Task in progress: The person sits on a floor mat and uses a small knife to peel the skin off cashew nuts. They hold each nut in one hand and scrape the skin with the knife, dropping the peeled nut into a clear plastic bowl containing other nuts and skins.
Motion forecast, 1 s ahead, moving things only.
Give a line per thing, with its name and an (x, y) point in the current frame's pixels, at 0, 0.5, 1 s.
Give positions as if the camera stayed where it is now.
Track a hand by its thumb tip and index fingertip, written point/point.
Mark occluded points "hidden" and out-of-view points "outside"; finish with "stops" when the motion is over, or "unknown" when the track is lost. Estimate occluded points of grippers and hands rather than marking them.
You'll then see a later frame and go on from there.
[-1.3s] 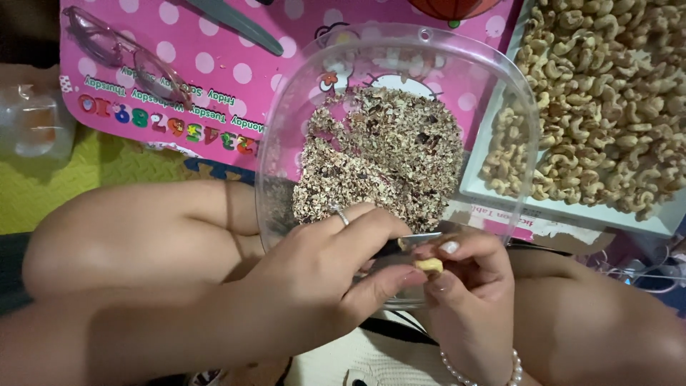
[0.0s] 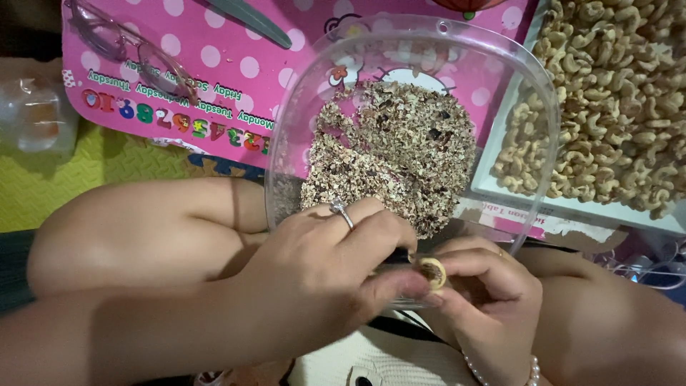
small knife: (402, 256) (410, 283) (407, 275)
left hand: (417, 275)/(402, 249) (419, 285)/(383, 274) (415, 285)/(373, 276)

